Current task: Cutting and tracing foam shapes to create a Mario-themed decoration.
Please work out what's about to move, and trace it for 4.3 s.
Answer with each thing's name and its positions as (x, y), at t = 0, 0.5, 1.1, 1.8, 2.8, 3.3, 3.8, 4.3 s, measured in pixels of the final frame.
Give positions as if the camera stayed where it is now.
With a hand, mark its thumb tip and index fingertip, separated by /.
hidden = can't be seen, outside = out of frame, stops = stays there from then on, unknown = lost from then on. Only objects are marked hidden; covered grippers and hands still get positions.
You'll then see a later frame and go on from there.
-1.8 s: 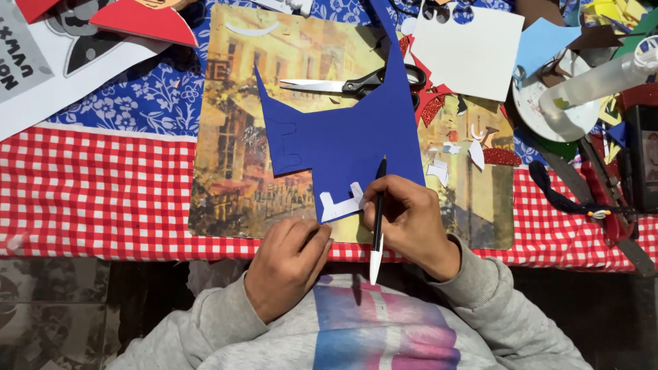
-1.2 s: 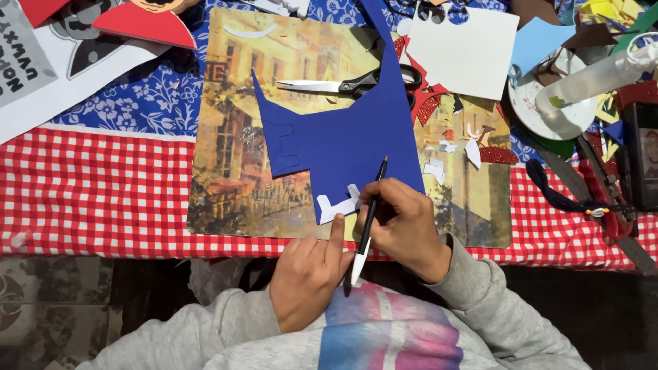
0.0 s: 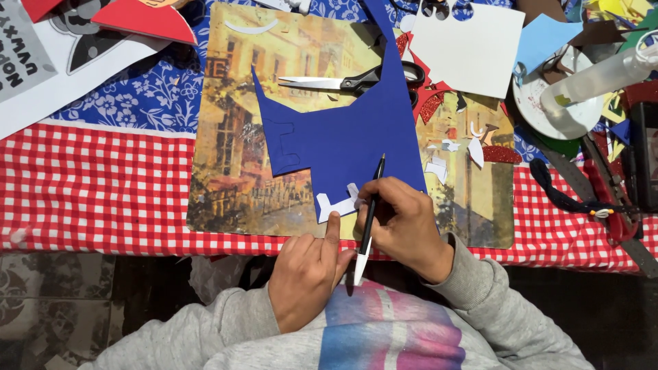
black pen with white cap: (370, 219) (389, 210) (398, 235) (372, 207) (373, 198) (370, 196) (371, 202) (373, 205)
right hand: (364, 206)/(366, 193) (376, 195)/(379, 185) (376, 224)/(372, 201) (374, 208)/(364, 193) (375, 199)/(363, 191) (371, 201)/(361, 189) (366, 213)/(358, 196) (370, 215)/(359, 198)

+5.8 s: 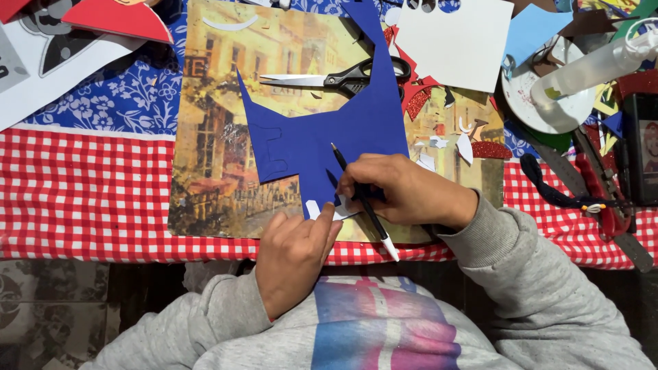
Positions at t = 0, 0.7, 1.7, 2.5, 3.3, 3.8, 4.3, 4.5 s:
black pen with white cap: (364, 200) (362, 201) (360, 199) (420, 190) (358, 198) (358, 197) (362, 188) (361, 188)
small white paper template: (331, 211) (330, 212) (319, 212) (318, 212) (303, 211) stops
left hand: (339, 228)/(331, 206) (339, 228)/(332, 207) (350, 258)/(327, 214) (349, 256)/(326, 217) (347, 258)/(328, 237) (346, 261)/(328, 240) (350, 260)/(327, 225) (350, 259)/(325, 222)
right hand: (363, 206)/(349, 194) (364, 208)/(349, 196) (358, 206)/(347, 192) (365, 183)/(349, 178) (324, 226)/(316, 220) (323, 226)/(316, 219) (327, 212)/(321, 205) (328, 214)/(321, 205)

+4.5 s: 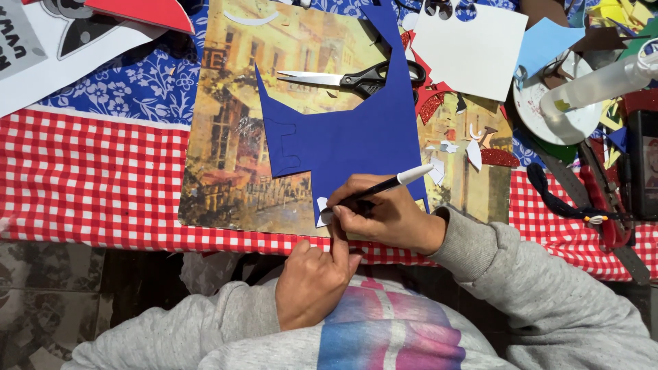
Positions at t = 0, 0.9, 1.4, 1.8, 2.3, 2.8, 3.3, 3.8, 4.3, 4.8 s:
black pen with white cap: (374, 189) (377, 187) (380, 182) (381, 183) (385, 182) (396, 173) (390, 180) (387, 179) (386, 181) (394, 176)
left hand: (357, 259)/(334, 221) (359, 259)/(339, 247) (359, 259)/(336, 234) (359, 260)/(335, 235) (359, 260)/(336, 237) (358, 258)/(337, 231) (358, 257)/(338, 227) (357, 259)/(339, 231) (357, 259)/(339, 234) (358, 260)/(341, 227)
right hand: (340, 213)/(333, 204) (336, 205)/(331, 196) (337, 201)/(332, 192) (337, 202)/(332, 193) (341, 199)/(336, 190) (349, 196)/(345, 190) (347, 199)/(342, 192) (348, 203)/(342, 197) (350, 206)/(343, 200) (357, 202)/(352, 197)

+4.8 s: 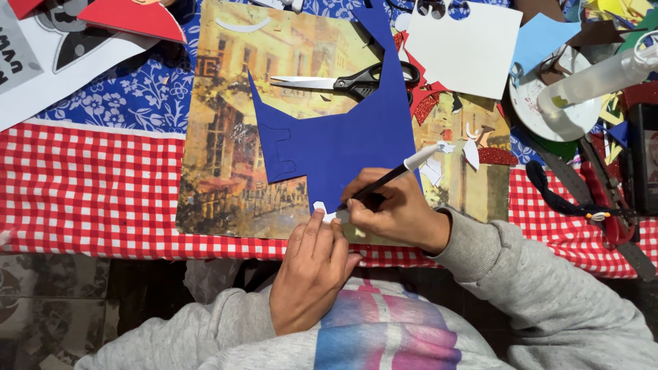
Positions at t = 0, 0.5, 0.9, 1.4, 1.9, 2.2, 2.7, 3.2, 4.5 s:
black pen with white cap: (389, 177) (397, 165) (400, 173) (399, 173) (404, 171) (406, 170) (406, 173) (413, 168) (422, 176)
left hand: (356, 261)/(338, 229) (356, 259)/(346, 217) (356, 261)/(349, 215) (356, 263)/(349, 216) (356, 262)/(348, 216) (355, 259)/(347, 228) (356, 258)/(345, 235) (354, 260)/(347, 231) (353, 256)/(348, 223)
right hand: (353, 203)/(348, 198) (367, 194)/(363, 192) (364, 203)/(359, 200) (363, 198)/(358, 194) (361, 192)/(357, 187) (362, 192)/(358, 186) (362, 192)/(359, 186) (367, 189)/(363, 183) (372, 195)/(369, 190)

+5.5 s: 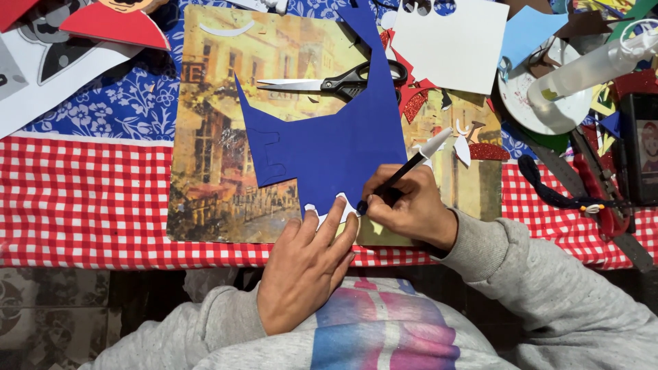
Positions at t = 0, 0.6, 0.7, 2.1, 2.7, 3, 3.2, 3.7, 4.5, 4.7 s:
black pen with white cap: (405, 169) (401, 170) (405, 166) (502, 186) (502, 186) (502, 186) (502, 186) (502, 186) (502, 186) hidden
dark blue foam sheet: (333, 149) (333, 149) (333, 149) (333, 149) (333, 149) (333, 149) (333, 149) (327, 142) outside outside
black-handled scissors: (326, 85) (326, 85) (326, 85) (326, 85) (326, 85) (326, 85) (326, 85) (353, 72) (547, 16) (547, 29)
left hand: (348, 257)/(350, 213) (347, 257)/(353, 213) (347, 257)/(353, 212) (307, 228)/(302, 211) (310, 195)/(276, 165) (323, 190)/(269, 166) (296, 187)/(233, 137) (258, 138)/(243, 145) (239, 24)/outside (247, 36)/outside
right hand: (371, 199)/(369, 198) (374, 202)/(370, 201) (374, 200)/(371, 200) (427, 207)/(435, 192) (460, 111)/(476, 81) (406, 108)/(395, 77) (385, 105)/(371, 78) (410, 69)/(390, 46) (475, 77)/(459, 63) (445, 80)/(452, 56)

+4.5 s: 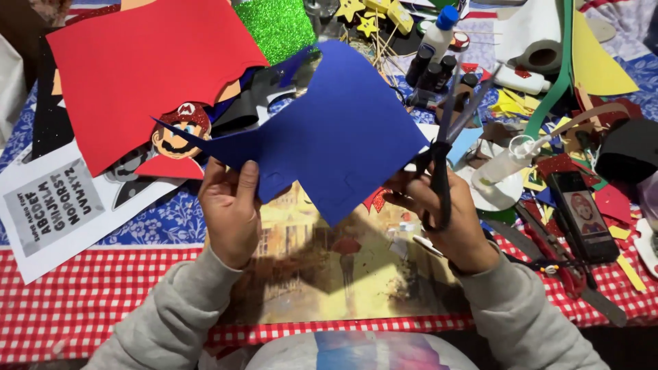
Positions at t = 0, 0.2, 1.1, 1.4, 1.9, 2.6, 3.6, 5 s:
dark blue foam sheet: (331, 139) (333, 135) (309, 120) (336, 96) (344, 118) (340, 120) (337, 118) (331, 128)
black-handled scissors: (440, 147) (445, 153) (421, 248) (378, 234) (373, 226) (369, 227) stops
left hand: (251, 165)/(241, 142) (256, 171)/(247, 151) (304, 187)/(307, 172) (321, 188)/(323, 171) (330, 194)/(329, 169) (328, 194)/(330, 169) (328, 193)/(328, 168) (328, 198)/(326, 177)
right hand: (416, 182)/(406, 174) (397, 186)/(401, 169) (428, 291)/(386, 257) (398, 273)/(365, 259) (391, 265)/(358, 241) (387, 266)/(354, 242) (383, 260)/(354, 239) (375, 261)/(355, 253)

